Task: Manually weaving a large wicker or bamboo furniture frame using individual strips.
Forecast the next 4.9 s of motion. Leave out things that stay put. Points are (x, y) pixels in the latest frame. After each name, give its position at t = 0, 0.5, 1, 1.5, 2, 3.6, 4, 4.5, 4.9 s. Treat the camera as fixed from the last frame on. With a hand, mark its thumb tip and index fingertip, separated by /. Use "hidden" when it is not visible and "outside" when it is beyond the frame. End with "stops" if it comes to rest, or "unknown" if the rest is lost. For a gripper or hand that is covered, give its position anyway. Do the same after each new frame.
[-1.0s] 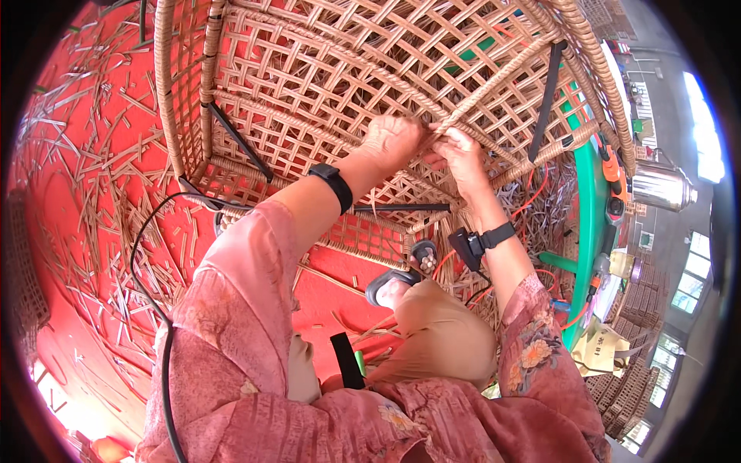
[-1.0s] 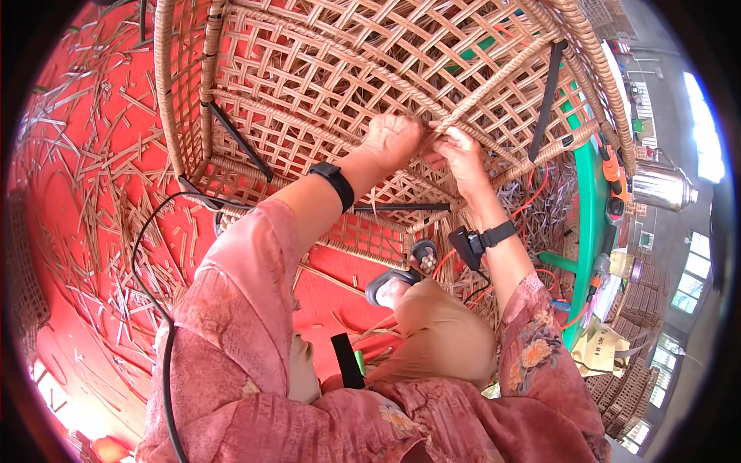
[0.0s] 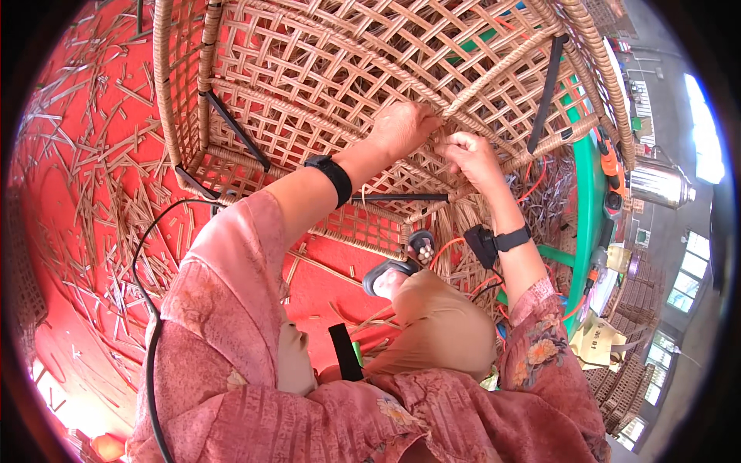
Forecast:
thin brown wicker strip: (441, 139) (456, 134) (404, 179) (442, 190) (418, 127) (366, 171) (358, 173) (357, 173) (415, 139)
left hand: (433, 125)/(427, 120) (451, 120)/(439, 124) (439, 128)/(434, 125) (431, 114)/(432, 112) (416, 114)/(418, 115) (413, 121)/(420, 120) (406, 114)/(400, 112) (409, 121)/(399, 114) (421, 124)/(415, 119)
right hand: (442, 148)/(444, 149) (461, 140)/(454, 145) (408, 245)/(423, 246) (490, 294)/(483, 306) (419, 125)/(418, 117) (424, 151)/(423, 140) (417, 146)/(414, 120) (419, 144)/(417, 134) (420, 149)/(430, 145)

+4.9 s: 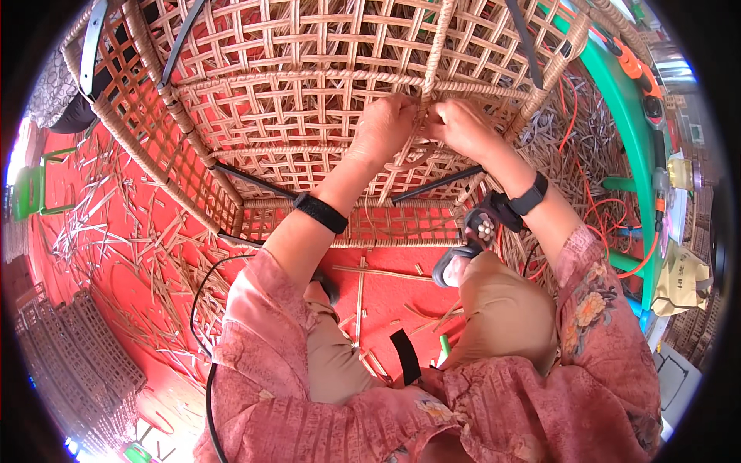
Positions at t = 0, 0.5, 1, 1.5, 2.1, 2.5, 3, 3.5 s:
thin brown wicker strip: (417, 125) (441, 187) (492, 192) (406, 191) (420, 187) (399, 181) (401, 176) (434, 175)
left hand: (413, 109)/(408, 106) (434, 128)/(415, 118) (414, 124)/(405, 112) (402, 121)/(402, 114) (405, 108)/(395, 110) (401, 126)/(383, 127) (406, 123)/(399, 126) (417, 136)/(407, 130)
right hand: (426, 133)/(436, 124) (453, 236)/(470, 229) (544, 258)/(557, 263) (513, 215)/(510, 207) (415, 127)/(404, 108) (412, 138)/(401, 132) (428, 139)/(439, 137) (459, 212)/(466, 208)

